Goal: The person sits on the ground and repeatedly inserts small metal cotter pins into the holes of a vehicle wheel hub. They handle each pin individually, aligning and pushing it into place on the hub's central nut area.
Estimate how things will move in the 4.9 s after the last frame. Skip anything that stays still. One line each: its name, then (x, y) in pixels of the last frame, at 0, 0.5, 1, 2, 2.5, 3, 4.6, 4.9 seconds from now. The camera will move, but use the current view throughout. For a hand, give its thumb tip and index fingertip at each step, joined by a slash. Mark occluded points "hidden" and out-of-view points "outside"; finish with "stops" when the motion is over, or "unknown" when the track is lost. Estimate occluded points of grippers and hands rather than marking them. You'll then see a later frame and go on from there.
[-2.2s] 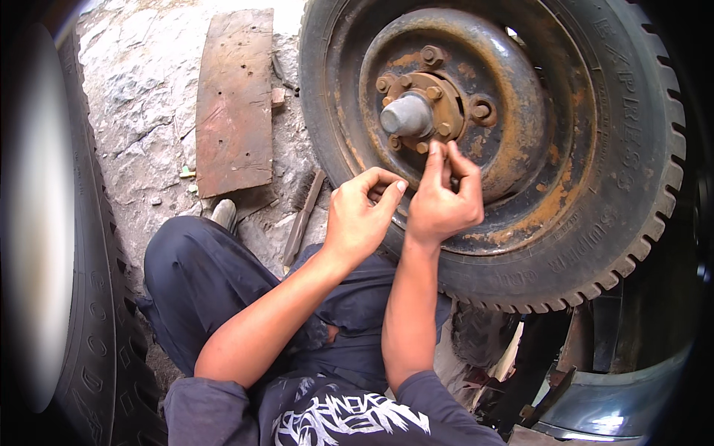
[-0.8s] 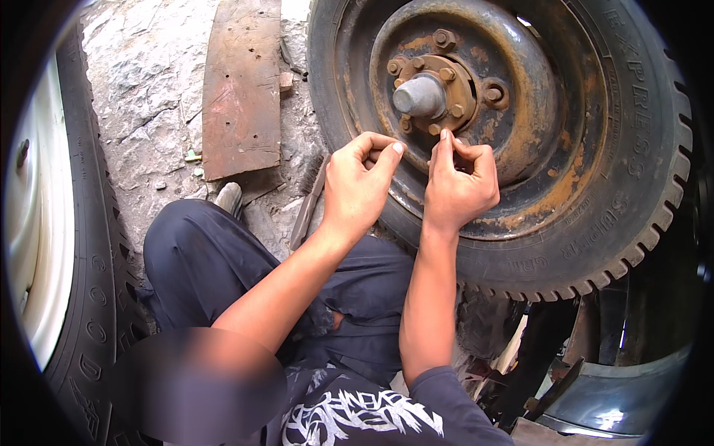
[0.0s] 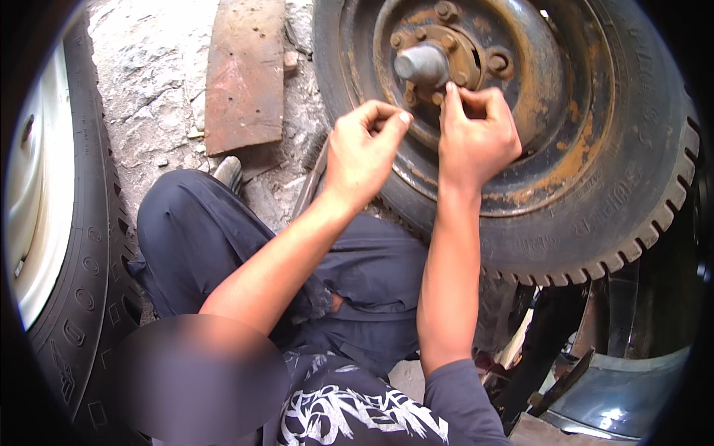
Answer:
small thin metal pin: (455, 86) (460, 96) (450, 85) (354, 196) (382, 237) (421, 297) (423, 88) (423, 87)
left hand: (405, 112)/(401, 114) (408, 117)/(405, 118) (414, 122)/(411, 125) (349, 171)/(343, 166) (420, 264)/(414, 244) (420, 302)/(419, 289) (418, 90)/(423, 103) (418, 84)/(424, 97)
right hand: (453, 85)/(461, 99) (462, 96)/(467, 114) (446, 92)/(457, 105) (348, 196)/(358, 193) (406, 252)/(401, 249) (423, 310)/(420, 297) (338, 241)/(343, 227) (338, 240)/(342, 224)

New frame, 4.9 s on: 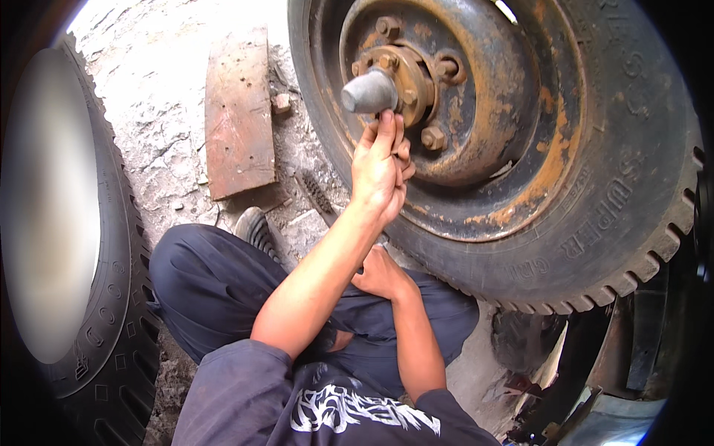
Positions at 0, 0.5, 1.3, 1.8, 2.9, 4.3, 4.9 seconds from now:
small thin metal pin: (393, 113) (389, 112) (389, 115) (388, 110) (386, 113) (360, 139) hidden
left hand: (385, 111)/(396, 123) (379, 109)/(398, 120) (379, 110)/(395, 120) (377, 106)/(392, 116) (375, 111)/(387, 122) (365, 139)/(357, 152) (402, 84)/(383, 72)
right hand: (343, 271)/(347, 256) (342, 277)/(343, 257) (341, 276)/(343, 260) (342, 272)/(343, 260) (340, 275)/(341, 263) (329, 262)/(329, 247) (330, 261)/(329, 242)

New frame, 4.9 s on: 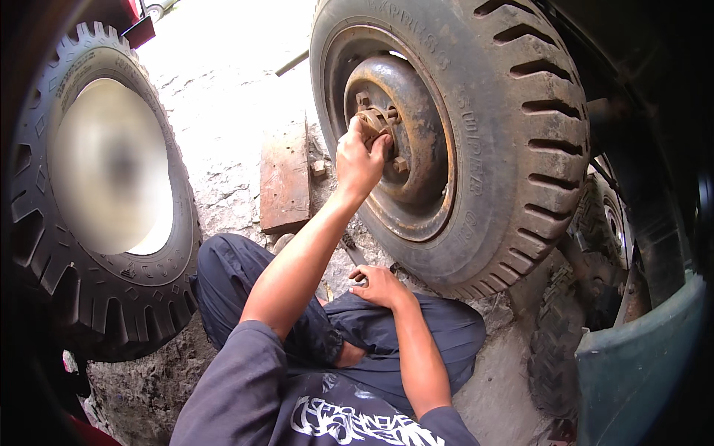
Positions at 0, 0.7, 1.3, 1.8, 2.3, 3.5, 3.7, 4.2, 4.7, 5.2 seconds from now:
left hand: (385, 137)/(371, 131) (375, 117)/(361, 113) (374, 112)/(359, 113) (379, 111)/(363, 115) (379, 117)/(370, 116) (378, 112)/(367, 113) (377, 117)/(369, 117) (392, 134)/(382, 135) (388, 123)/(376, 130) (390, 129)/(378, 123)

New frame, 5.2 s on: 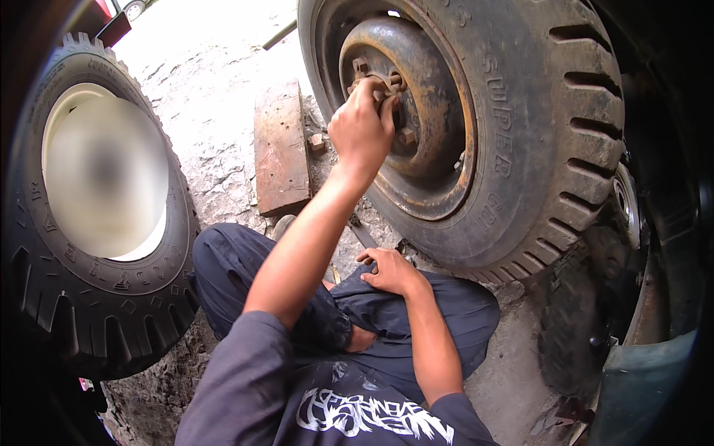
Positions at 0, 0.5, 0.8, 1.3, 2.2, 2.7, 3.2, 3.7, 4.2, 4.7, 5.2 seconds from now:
left hand: (394, 98)/(379, 91) (371, 83)/(358, 76) (372, 81)/(361, 74) (395, 93)/(381, 80) (392, 94)/(366, 72) (395, 96)/(371, 73) (392, 98)/(375, 76) (387, 99)/(367, 75) (395, 99)/(352, 79) (392, 96)/(353, 83) (385, 86)/(354, 84)

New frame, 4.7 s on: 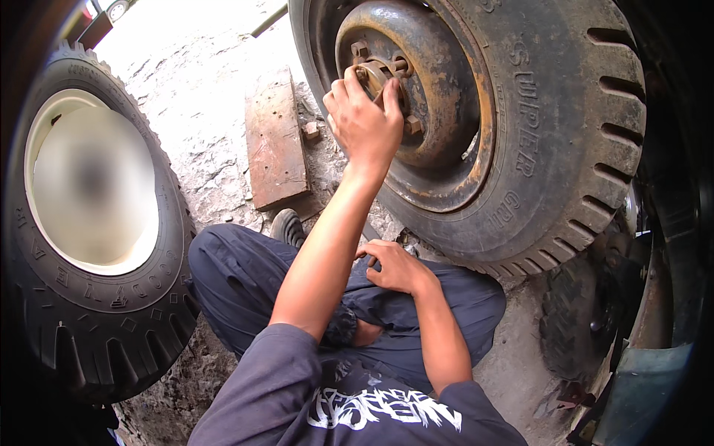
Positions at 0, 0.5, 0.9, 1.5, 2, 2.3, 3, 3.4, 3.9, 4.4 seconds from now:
reddish-brown sandpaper piece: hidden hidden hidden hidden hidden hidden hidden (325, 216) (384, 222) (377, 222)
left hand: (390, 81)/(348, 68) (383, 71)/(349, 69) (386, 71)/(351, 70) (381, 69)/(346, 69) (383, 72)/(352, 75) (377, 63)/(348, 71) (361, 84)/(333, 91) (336, 204)/(332, 190) (372, 222)/(372, 194) (367, 211)/(369, 193)
right hand: (370, 272)/(357, 255) (368, 277)/(351, 259) (369, 274)/(354, 258) (370, 273)/(355, 258) (371, 272)/(359, 255) (369, 271)/(358, 252) (366, 265)/(355, 249) (375, 234)/(374, 222) (375, 235)/(375, 219) (385, 224)/(380, 216)

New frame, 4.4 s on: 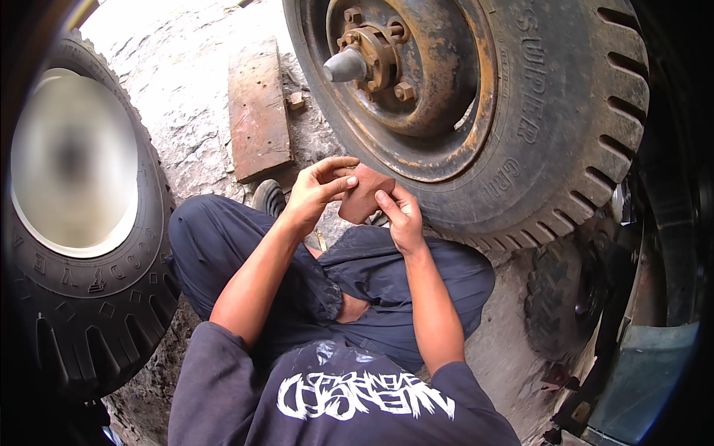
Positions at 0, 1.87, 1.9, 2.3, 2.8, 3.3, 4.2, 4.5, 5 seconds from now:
reddish-brown sandpaper piece: (365, 193) (367, 210) (366, 210) (368, 212) (367, 217) (383, 209) (396, 57) (392, 47) (394, 56)
left hand: (355, 181)/(357, 164) (361, 193)/(366, 185) (360, 194)/(367, 187) (356, 189)/(362, 186) (362, 194)/(360, 190) (373, 204)/(376, 204) (337, 90)/(342, 92) stops
right hand: (373, 195)/(368, 187) (371, 197)/(372, 187) (371, 197)/(372, 187) (371, 196)/(368, 191) (368, 201)/(370, 189) (382, 214)/(384, 203) (399, 70)/(402, 53) (397, 61)/(396, 45) (399, 68)/(402, 54)

